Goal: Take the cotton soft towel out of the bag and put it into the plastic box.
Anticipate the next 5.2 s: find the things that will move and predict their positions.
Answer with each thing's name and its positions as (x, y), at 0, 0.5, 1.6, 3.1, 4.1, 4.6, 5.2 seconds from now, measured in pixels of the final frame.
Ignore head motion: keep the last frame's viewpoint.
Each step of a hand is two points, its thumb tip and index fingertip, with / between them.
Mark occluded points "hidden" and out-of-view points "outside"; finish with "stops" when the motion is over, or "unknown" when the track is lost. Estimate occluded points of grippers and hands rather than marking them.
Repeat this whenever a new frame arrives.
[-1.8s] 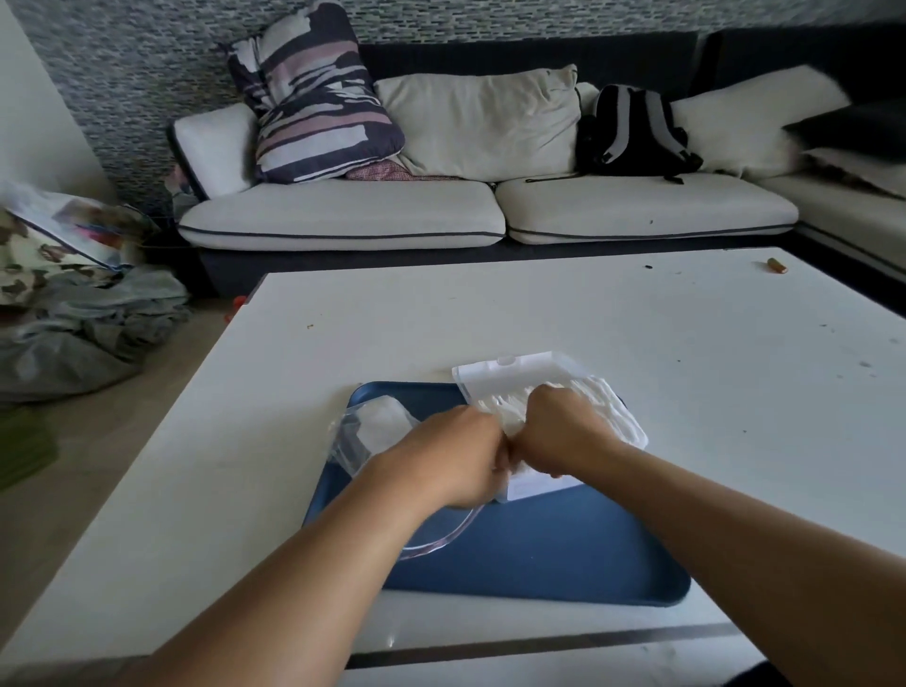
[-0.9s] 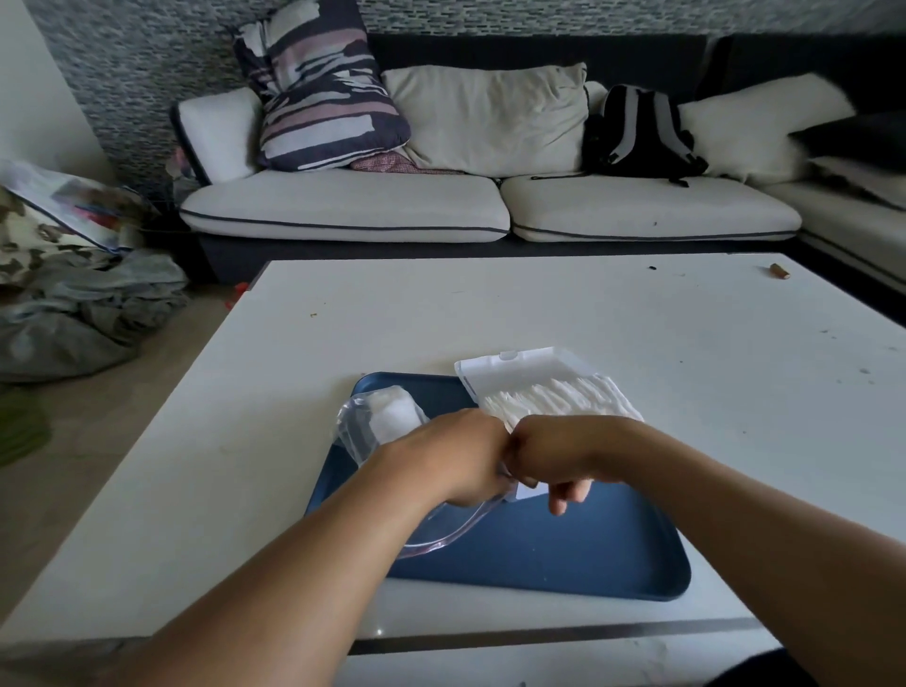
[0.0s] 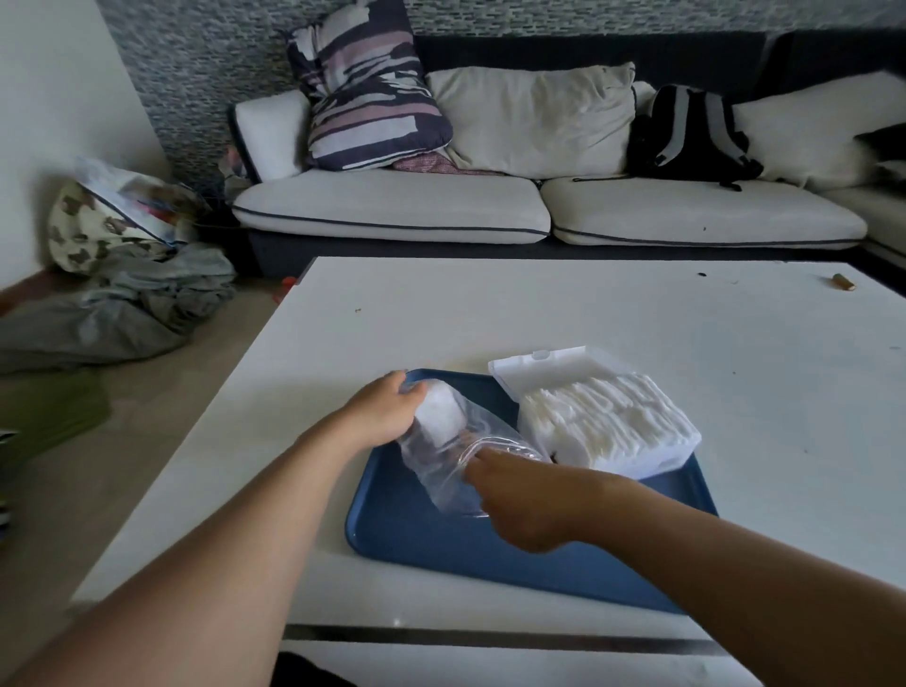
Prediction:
clear plastic zip bag: (460, 453) (456, 420) (447, 396) (526, 510) stops
small stack of white cotton towels: (439, 412) (444, 424) (479, 406) (543, 347) (538, 342) (537, 347) (547, 352)
left hand: (424, 383)/(412, 384) (425, 397)/(434, 403) (373, 367)/(371, 361) (541, 281)/(569, 310) (530, 280)/(576, 303) (520, 282)/(566, 314) (571, 285)/(546, 305)
right hand: (493, 499)/(473, 489) (463, 423)/(449, 417) (473, 426)/(490, 386) (573, 357)/(563, 309) (590, 304)/(582, 305) (582, 328)/(558, 300) (581, 333)/(548, 310)

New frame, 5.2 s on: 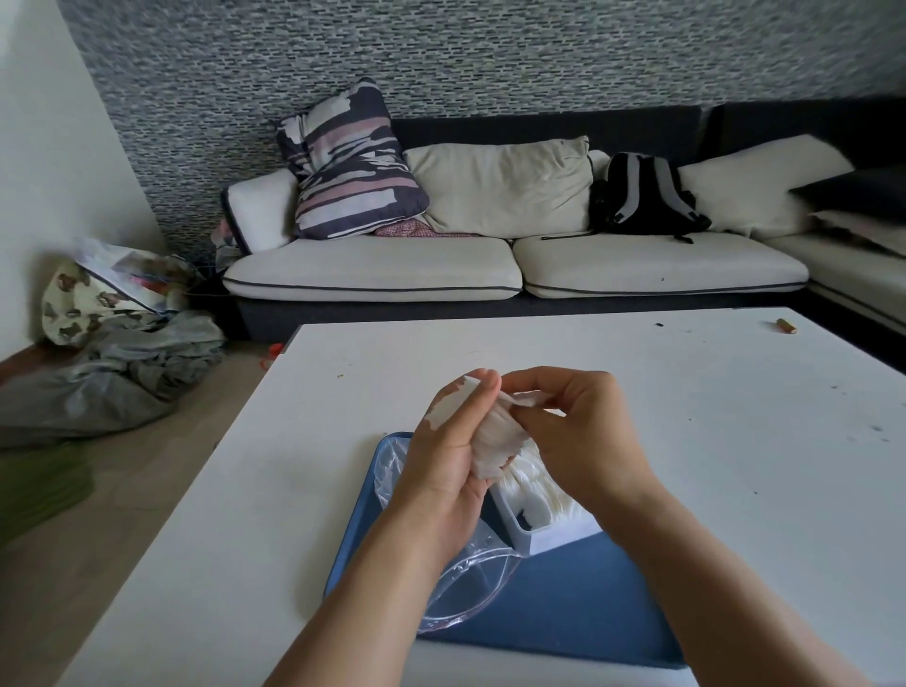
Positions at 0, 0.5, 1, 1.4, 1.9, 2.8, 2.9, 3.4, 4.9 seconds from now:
small stack of white cotton towels: (490, 428) (485, 443) (504, 448) (511, 445) (526, 473) (538, 504) (540, 505) hidden hidden
white plastic box with hinged lid: (545, 507) (545, 507) (545, 507) (545, 507) (545, 507) (545, 507) (545, 507) (545, 507) (564, 495)
left hand: (505, 371)/(497, 378) (479, 376)/(508, 411) (552, 434)/(557, 426) (577, 456)/(556, 421) (559, 405)/(577, 447) (487, 497)/(502, 508) (487, 503)/(509, 506) (511, 508)/(516, 524) (554, 479)/(530, 438)
right hand: (523, 407)/(491, 390) (498, 411)/(474, 412) (482, 523)/(483, 364) (490, 504)/(473, 380) (516, 482)/(501, 447) (509, 498)/(517, 483) (512, 503)/(522, 482) (517, 502)/(527, 442) (559, 489)/(546, 442)

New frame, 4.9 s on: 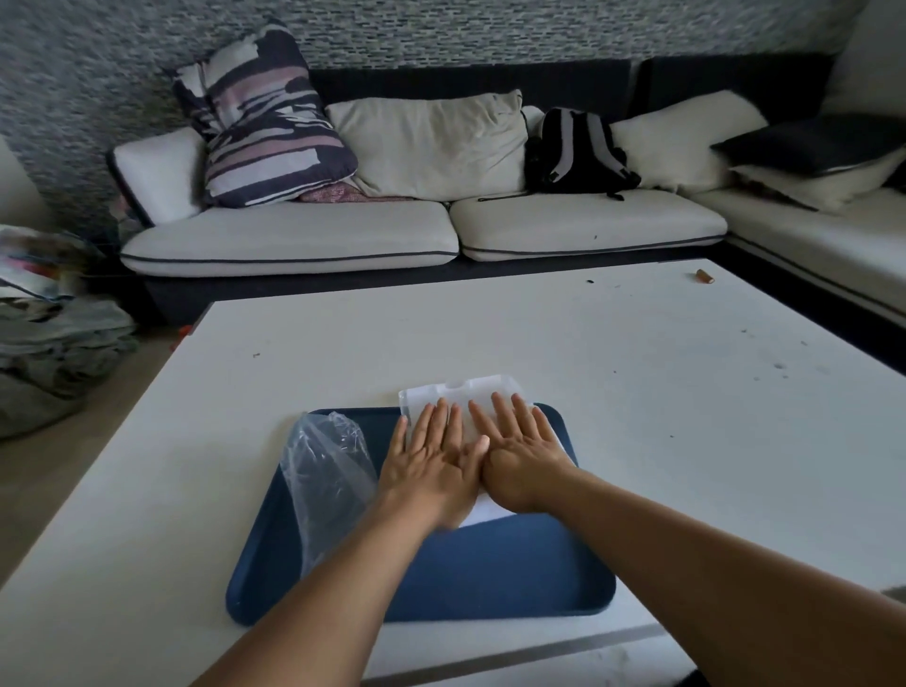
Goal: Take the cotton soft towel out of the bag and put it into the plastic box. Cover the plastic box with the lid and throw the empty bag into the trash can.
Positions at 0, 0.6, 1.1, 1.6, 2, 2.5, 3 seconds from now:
clear plastic zip bag: (331, 484) (331, 484) (331, 484) (331, 484) (349, 531) (617, 449) outside
left hand: (476, 444)/(454, 404) (367, 380)/(406, 403) (427, 395)/(437, 407) (459, 447)/(450, 407) (346, 495)/(318, 477) (604, 366)/(617, 367) outside
right hand: (482, 452)/(470, 407) (543, 355)/(504, 405) (505, 385)/(493, 407) (474, 440)/(464, 400) (371, 444)/(386, 417) (581, 380)/(583, 373) outside

